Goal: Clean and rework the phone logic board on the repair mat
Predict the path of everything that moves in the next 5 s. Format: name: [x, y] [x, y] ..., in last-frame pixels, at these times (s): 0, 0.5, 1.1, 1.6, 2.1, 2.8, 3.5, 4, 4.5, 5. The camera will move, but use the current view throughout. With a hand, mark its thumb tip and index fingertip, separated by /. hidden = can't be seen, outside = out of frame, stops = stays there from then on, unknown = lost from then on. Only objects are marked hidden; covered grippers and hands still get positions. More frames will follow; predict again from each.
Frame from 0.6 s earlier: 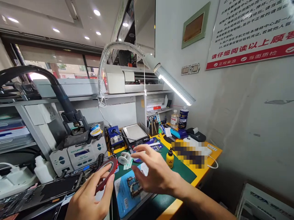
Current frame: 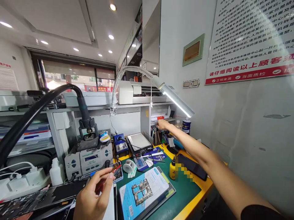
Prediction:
red tape roll: [109, 174] [108, 174] [106, 176] [102, 178] [109, 179] [103, 190] [105, 192] [104, 196] [101, 190] [104, 195]
black-handled scissors: [158, 128] [155, 128] [155, 134] [138, 150] [130, 162] [135, 170] [134, 177] [135, 178] [135, 176] [171, 125]
left hand: [113, 174]/[111, 171] [110, 173]/[109, 170] [103, 169]/[103, 169] [99, 169]/[101, 164] [104, 173]/[106, 163] [103, 168]/[104, 167] [112, 172]/[110, 173] [111, 173]/[110, 174] [108, 170]/[109, 172] [111, 174]/[111, 172]
right hand: [155, 127]/[156, 125] [154, 123]/[156, 121] [160, 132]/[162, 133] [144, 151]/[145, 158] [135, 169]/[136, 172] [141, 178]/[141, 167] [142, 183]/[139, 173] [142, 184]/[141, 175] [142, 182]/[142, 174] [167, 123]/[171, 129]

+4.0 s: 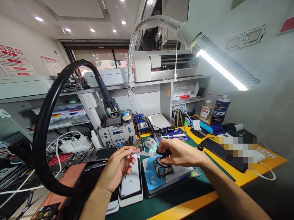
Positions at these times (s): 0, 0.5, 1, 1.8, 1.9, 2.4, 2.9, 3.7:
black-handled scissors: [155, 155] [155, 153] [201, 104] [181, 104] [180, 104] [181, 110] hidden hidden
right hand: [163, 162]/[161, 154] [163, 160]/[163, 153] [196, 102]/[201, 109] [180, 97]/[179, 100] [180, 96]/[179, 99] [178, 100]/[179, 101] [156, 129]/[157, 133] [138, 156]/[139, 152]

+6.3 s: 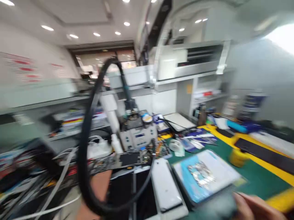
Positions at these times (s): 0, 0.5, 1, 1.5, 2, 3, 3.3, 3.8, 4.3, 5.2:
small yellow bottle with black cap: [238, 157] [238, 157] [243, 156] [194, 159] [189, 168] [190, 169] [188, 173] [194, 188] [195, 189] [195, 191]
small strip of red tape: hidden hidden hidden [183, 146] [185, 153] [193, 151] [195, 152] [196, 160] stops

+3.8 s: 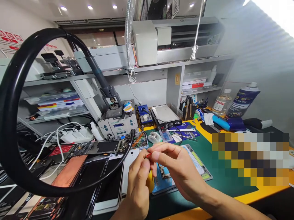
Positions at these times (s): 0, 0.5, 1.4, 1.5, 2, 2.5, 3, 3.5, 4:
small yellow bottle with black cap: [149, 180] [150, 181] [150, 183] [149, 183] [149, 183] [148, 180] [148, 171] [152, 178] [149, 175]
small strip of red tape: [149, 156] [149, 159] [150, 157] [150, 157] [148, 157] [142, 152] [141, 150] [145, 151] [149, 154]
left hand: [146, 158]/[154, 167] [147, 160]/[154, 172] [147, 159]/[154, 179] [148, 159]/[154, 180] [149, 161]/[154, 184] [140, 155]/[151, 168] [139, 153]/[150, 157] [144, 155]/[151, 149] [147, 155]/[151, 149]
right hand: [152, 154]/[151, 156] [152, 155]/[152, 160] [150, 155]/[152, 161] [150, 155]/[152, 162] [148, 158]/[153, 164] [152, 162]/[150, 152] [149, 184]/[137, 156] [158, 190]/[140, 153] [149, 158]/[146, 153]

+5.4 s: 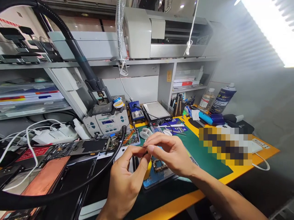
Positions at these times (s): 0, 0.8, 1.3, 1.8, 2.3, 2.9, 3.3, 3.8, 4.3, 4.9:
small yellow bottle with black cap: [147, 169] [145, 164] [149, 162] [151, 164] [150, 166] [150, 164] stops
left hand: [149, 157]/[148, 154] [148, 159]/[150, 159] [148, 160]/[151, 158] [146, 158]/[149, 155] [142, 160]/[143, 148] [144, 162]/[145, 147] [144, 161]/[148, 148] [143, 160]/[149, 150] [144, 159]/[148, 151] [145, 159]/[146, 151]
right hand: [147, 147]/[146, 151] [151, 143]/[151, 149] [151, 147]/[150, 154] [152, 151]/[149, 155] [153, 152]/[148, 151] [156, 150]/[152, 148] [156, 152]/[151, 149] [157, 153]/[151, 149] [156, 154]/[151, 149] [157, 157]/[151, 152]

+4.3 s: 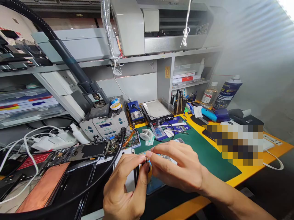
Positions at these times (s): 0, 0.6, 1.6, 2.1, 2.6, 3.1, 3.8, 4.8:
small strip of red tape: [147, 158] [145, 157] [143, 155] [147, 160] [147, 161] [149, 157] [147, 162] [142, 153]
left hand: [142, 166]/[146, 159] [143, 166]/[143, 159] [143, 166]/[139, 153] [143, 167]/[141, 156] [143, 168]/[142, 156] [144, 166]/[140, 153] [142, 167]/[138, 153] [140, 157]/[134, 143]
right hand: [154, 161]/[148, 157] [155, 166]/[149, 159] [165, 162]/[148, 160] [148, 160]/[148, 161] [147, 161]/[149, 167] [150, 150]/[148, 162] [146, 166]/[149, 169] [142, 156]/[138, 153]

